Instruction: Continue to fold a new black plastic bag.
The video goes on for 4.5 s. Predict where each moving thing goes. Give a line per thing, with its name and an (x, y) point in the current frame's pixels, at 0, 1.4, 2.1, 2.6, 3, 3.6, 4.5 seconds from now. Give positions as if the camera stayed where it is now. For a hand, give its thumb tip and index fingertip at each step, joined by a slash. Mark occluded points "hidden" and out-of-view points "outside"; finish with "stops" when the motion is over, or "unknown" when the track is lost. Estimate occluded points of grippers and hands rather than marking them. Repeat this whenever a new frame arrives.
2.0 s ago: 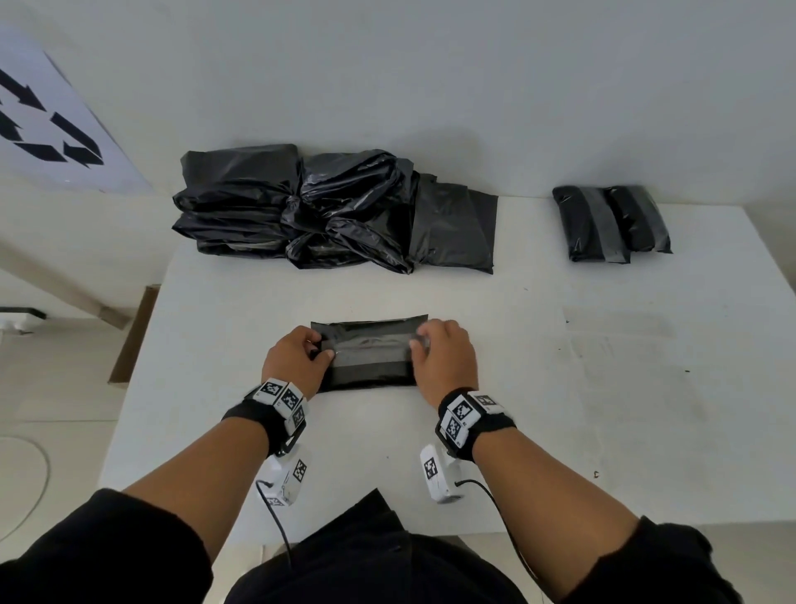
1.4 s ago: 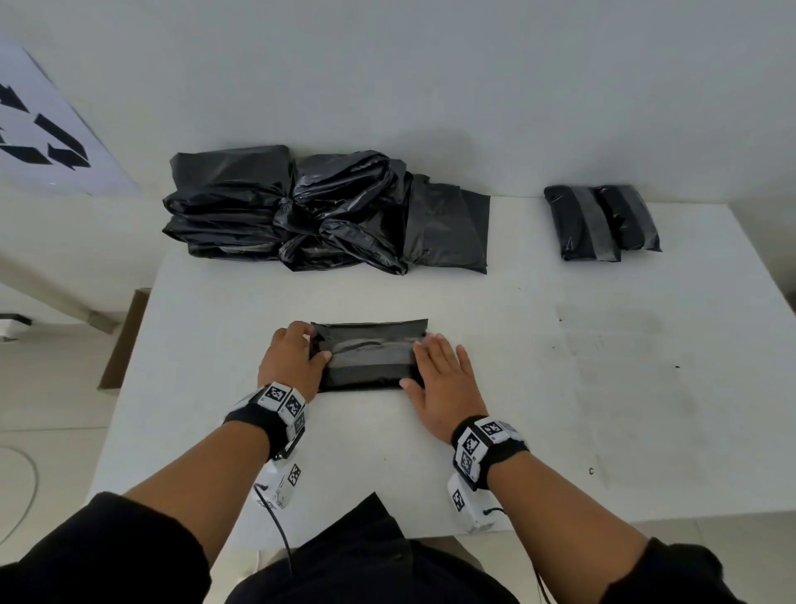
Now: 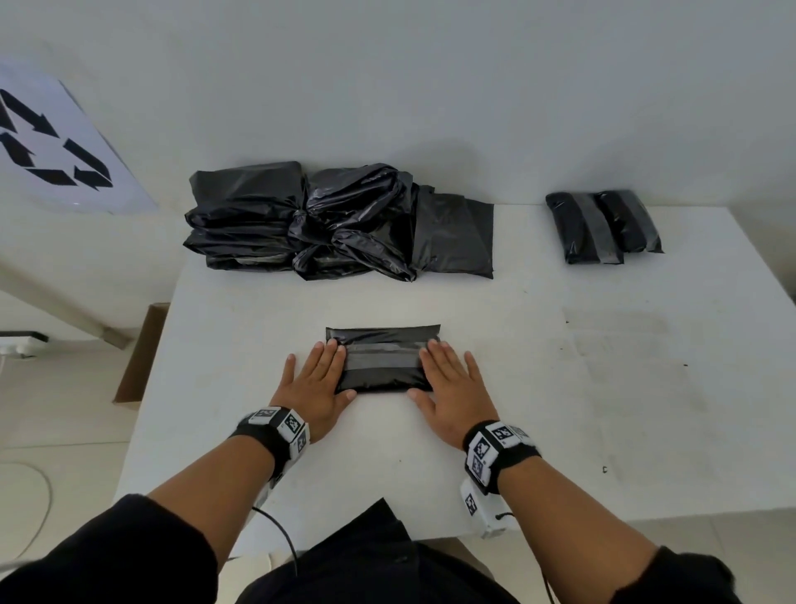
folded black plastic bag with tape: (383, 359) (432, 336) (605, 228) (592, 208) (594, 219) stops
black plastic bag: (356, 196) (356, 196) (356, 196) (356, 196) (356, 196) (358, 191) (376, 294)
left hand: (352, 386)/(338, 347) (349, 353)/(346, 332) (511, 307)/(513, 294) (516, 316)/(515, 300) (503, 316)/(502, 312) (368, 230)/(365, 218) (315, 269)/(337, 251)
right hand: (414, 387)/(422, 348) (431, 385)/(453, 357) (591, 259)/(614, 253) (575, 228)/(590, 216) (553, 236)/(564, 224) (414, 335)/(416, 308) (450, 314)/(442, 306)

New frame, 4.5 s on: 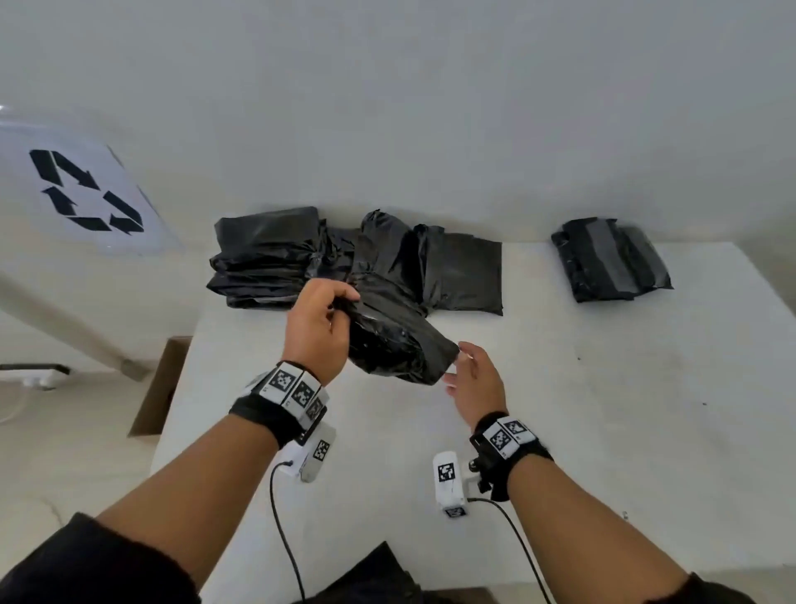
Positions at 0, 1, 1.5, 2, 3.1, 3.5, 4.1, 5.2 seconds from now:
black plastic bag: (391, 336) (389, 395) (379, 381) (379, 380) (379, 422) (389, 420) (384, 415) (406, 429)
left hand: (333, 315)/(355, 298) (380, 446)/(386, 427) (319, 420)/(327, 400) (307, 432)/(328, 422) (314, 374)/(318, 369) (342, 383)/(335, 384) (324, 392)/(323, 392) (376, 422)/(365, 406)
right hand: (462, 354)/(455, 346) (406, 451)/(401, 404) (410, 420)/(407, 383) (429, 417)/(397, 398) (411, 401)/(399, 372) (418, 394)/(405, 366) (401, 407)/(406, 386) (447, 411)/(462, 398)

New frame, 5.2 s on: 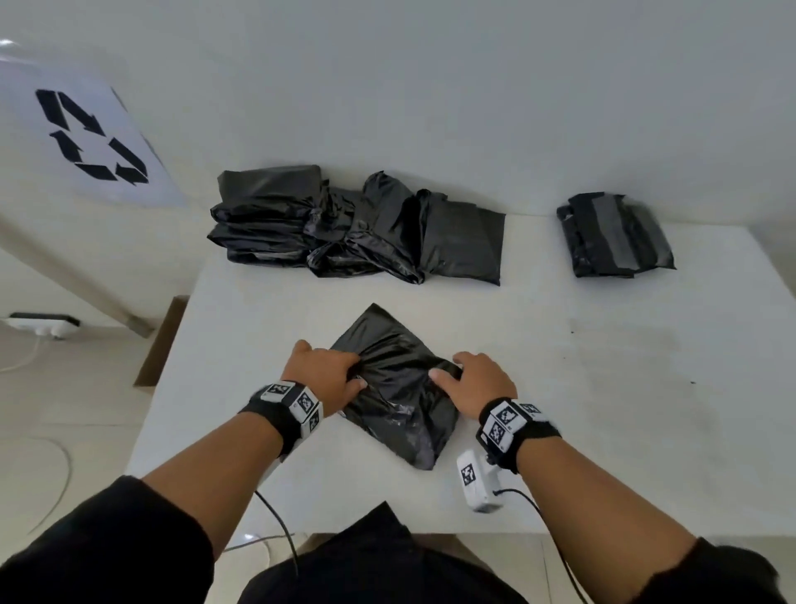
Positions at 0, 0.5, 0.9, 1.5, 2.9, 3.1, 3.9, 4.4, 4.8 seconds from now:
black plastic bag: (396, 386) (404, 383) (405, 385) (412, 394) (389, 370) (390, 374) (385, 377) (388, 369) (384, 366)
left hand: (366, 376)/(357, 361) (374, 372)/(381, 333) (378, 386)/(389, 330) (372, 389)/(383, 334) (388, 415)/(366, 347) (380, 426)/(362, 351) (323, 327)/(327, 326) (352, 333)/(349, 326) (370, 395)/(359, 347)
right hand: (436, 370)/(453, 360) (467, 363)/(450, 338) (445, 352)/(449, 346) (500, 352)/(495, 346) (460, 395)/(465, 382) (492, 399)/(486, 397) (456, 308)/(440, 301) (447, 301)/(438, 296) (440, 346)/(446, 317)

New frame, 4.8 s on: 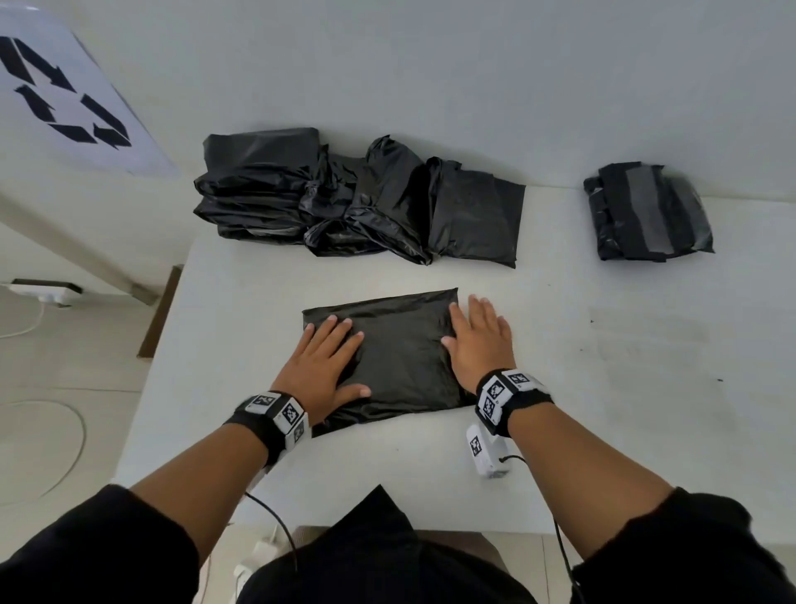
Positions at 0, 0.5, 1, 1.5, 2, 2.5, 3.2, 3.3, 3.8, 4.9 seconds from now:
left hand: (370, 389)/(359, 335) (348, 423)/(347, 355) (388, 390)/(378, 354) (356, 416)/(363, 383) (339, 470)/(333, 447) (320, 421)/(321, 417) (321, 396)/(314, 395) (321, 397)/(308, 390) (335, 414)/(335, 382) (330, 358)/(317, 371)
right hand: (447, 335)/(454, 303) (428, 404)/(435, 355) (451, 395)/(446, 375) (444, 391)/(428, 367) (448, 409)/(434, 396) (431, 473)/(419, 417) (432, 398)/(442, 386) (433, 399)/(445, 392) (418, 417)/(428, 381) (451, 360)/(456, 377)

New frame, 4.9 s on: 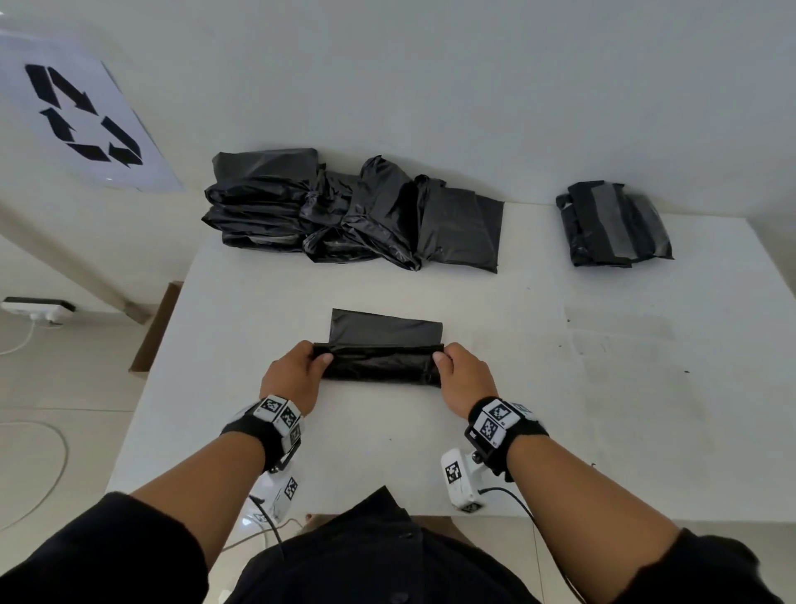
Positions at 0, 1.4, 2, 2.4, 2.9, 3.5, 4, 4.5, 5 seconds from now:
left hand: (327, 352)/(314, 365) (360, 376)/(364, 344) (357, 379)/(345, 334) (385, 366)/(375, 331) (454, 361)/(462, 337) (472, 360)/(472, 320) (471, 360)/(472, 318) (471, 360)/(472, 318) (471, 359)/(467, 312)
right hand: (440, 352)/(445, 369) (438, 334)/(445, 336) (387, 374)/(405, 327) (437, 350)/(448, 332) (560, 371)/(568, 365) (561, 349)/(574, 348) (567, 344)/(570, 334) stops

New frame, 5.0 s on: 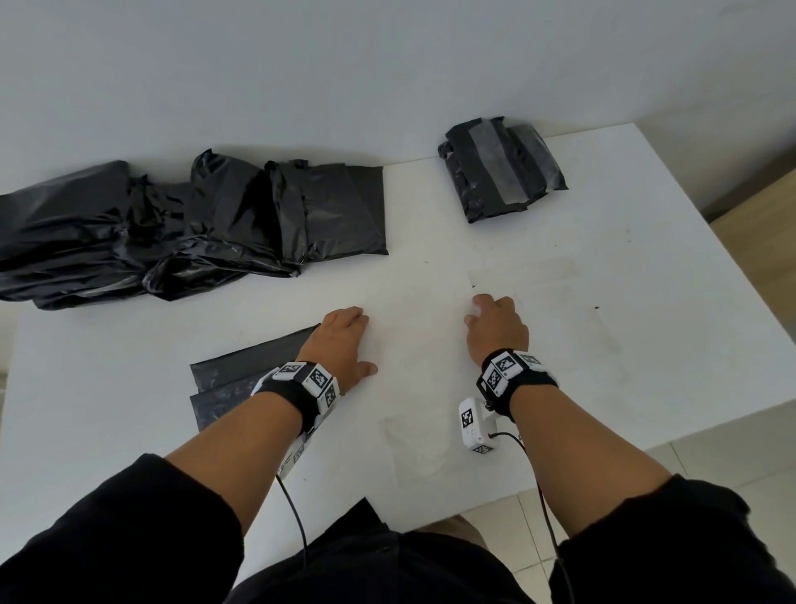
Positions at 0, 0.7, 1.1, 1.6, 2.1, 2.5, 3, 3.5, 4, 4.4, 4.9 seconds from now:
clear tape strip: (532, 305) (532, 305) (532, 305) (527, 307) (428, 313) (409, 306) (288, 357) (257, 376) (259, 372) (261, 368) (250, 373)
left hand: (377, 361)/(363, 309) (377, 361)/(363, 309) (378, 361)/(363, 309) (376, 361)/(364, 310) (384, 346)/(381, 297) (368, 339)/(366, 339) (240, 360)/(231, 359) (210, 397)/(206, 404) (213, 385)/(209, 389) (220, 387)/(203, 384) (275, 421)/(253, 371)
right hand: (474, 316)/(477, 305) (477, 317)/(475, 312) (473, 318)/(476, 306) (472, 309)/(470, 315) (441, 306)/(433, 316) (436, 275)/(430, 278) (347, 335)/(349, 314) (313, 349)/(308, 345) (316, 347)/(312, 349) (317, 350)/(321, 339) (264, 411)/(267, 365)

